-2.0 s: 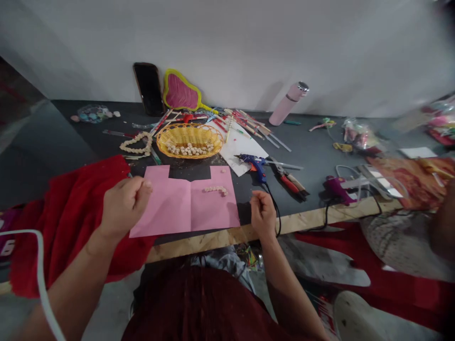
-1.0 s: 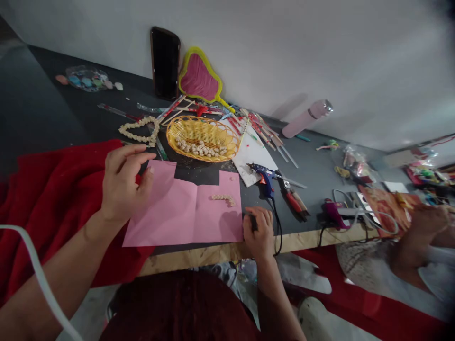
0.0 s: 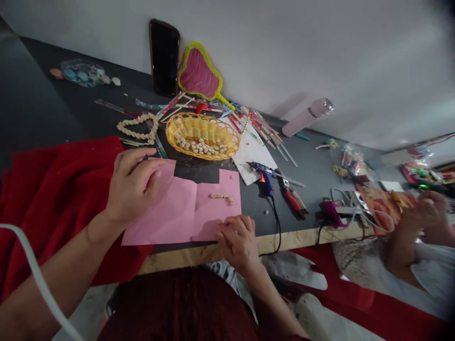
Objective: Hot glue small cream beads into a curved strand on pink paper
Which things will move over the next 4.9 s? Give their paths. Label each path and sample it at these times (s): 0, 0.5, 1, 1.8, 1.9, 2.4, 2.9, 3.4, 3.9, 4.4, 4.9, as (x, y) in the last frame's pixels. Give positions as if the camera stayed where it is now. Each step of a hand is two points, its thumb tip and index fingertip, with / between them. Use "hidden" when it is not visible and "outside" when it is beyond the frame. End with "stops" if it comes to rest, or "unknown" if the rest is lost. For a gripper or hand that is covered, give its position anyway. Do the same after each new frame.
small cream bead: hidden hidden hidden (221, 161) (216, 180) hidden hidden hidden hidden hidden hidden
left hand: (158, 171)/(164, 164) (158, 171)/(167, 164) (158, 171)/(167, 165) (176, 181)/(181, 174) (189, 188)/(192, 177) (204, 191)/(210, 188) (204, 190)/(209, 194) (205, 188)/(205, 188) (204, 189)/(203, 191) stops
right hand: (218, 231)/(213, 229) (235, 165)/(224, 158) (209, 135)/(208, 140) (224, 163)/(218, 162) (219, 182)/(214, 176) (219, 191)/(215, 183) (238, 181)/(228, 179) (228, 187)/(222, 186) (226, 187)/(219, 186) stops

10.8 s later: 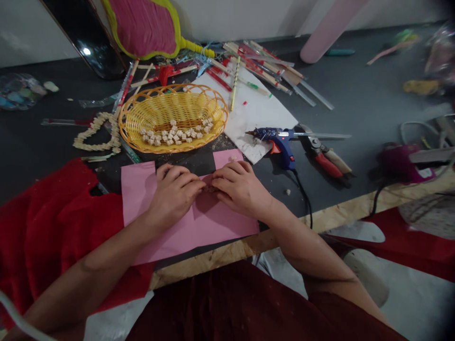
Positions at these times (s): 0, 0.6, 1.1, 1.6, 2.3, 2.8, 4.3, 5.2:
left hand: (203, 187)/(206, 185) (204, 187)/(206, 186) (204, 187)/(206, 185) (204, 189)/(206, 186) (204, 187)/(207, 185) (206, 191)/(207, 186) (168, 114)/(173, 117) (198, 190)/(200, 189)

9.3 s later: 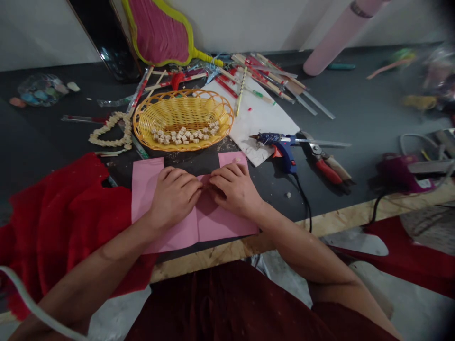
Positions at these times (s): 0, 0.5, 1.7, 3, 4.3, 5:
curved cream bead strand: (212, 188) (212, 188) (224, 185) (214, 187) (217, 186) (224, 187)
right hand: (212, 186)/(209, 184) (211, 185)/(208, 184) (244, 162)/(237, 157) (215, 190)/(212, 181) (227, 173)/(224, 168) (244, 158)/(238, 159)

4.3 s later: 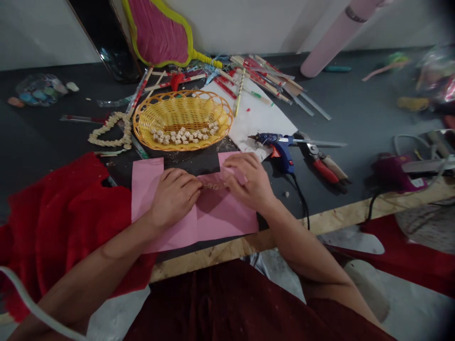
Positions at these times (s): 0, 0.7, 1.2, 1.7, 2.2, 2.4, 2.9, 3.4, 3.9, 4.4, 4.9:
small cream bead: hidden hidden hidden hidden hidden (166, 140) (185, 171) (198, 189) stops
left hand: (201, 187)/(201, 188) (203, 188)/(202, 187) (173, 152)/(176, 150) (167, 123)/(175, 124) (165, 135)/(167, 136) (163, 134)/(165, 136) (185, 172)/(186, 168) (198, 191)/(199, 189) (197, 190)/(198, 188) (199, 190)/(199, 188) (175, 213)/(179, 207)
right hand: (226, 172)/(223, 167) (243, 157)/(237, 159) (240, 161)/(234, 160) (236, 163)/(230, 164) (232, 168)/(225, 168) (232, 168)/(225, 169) (243, 159)/(237, 158) (239, 162)/(232, 163) (237, 163)/(231, 165) (237, 163)/(229, 165) (263, 151)/(259, 139)

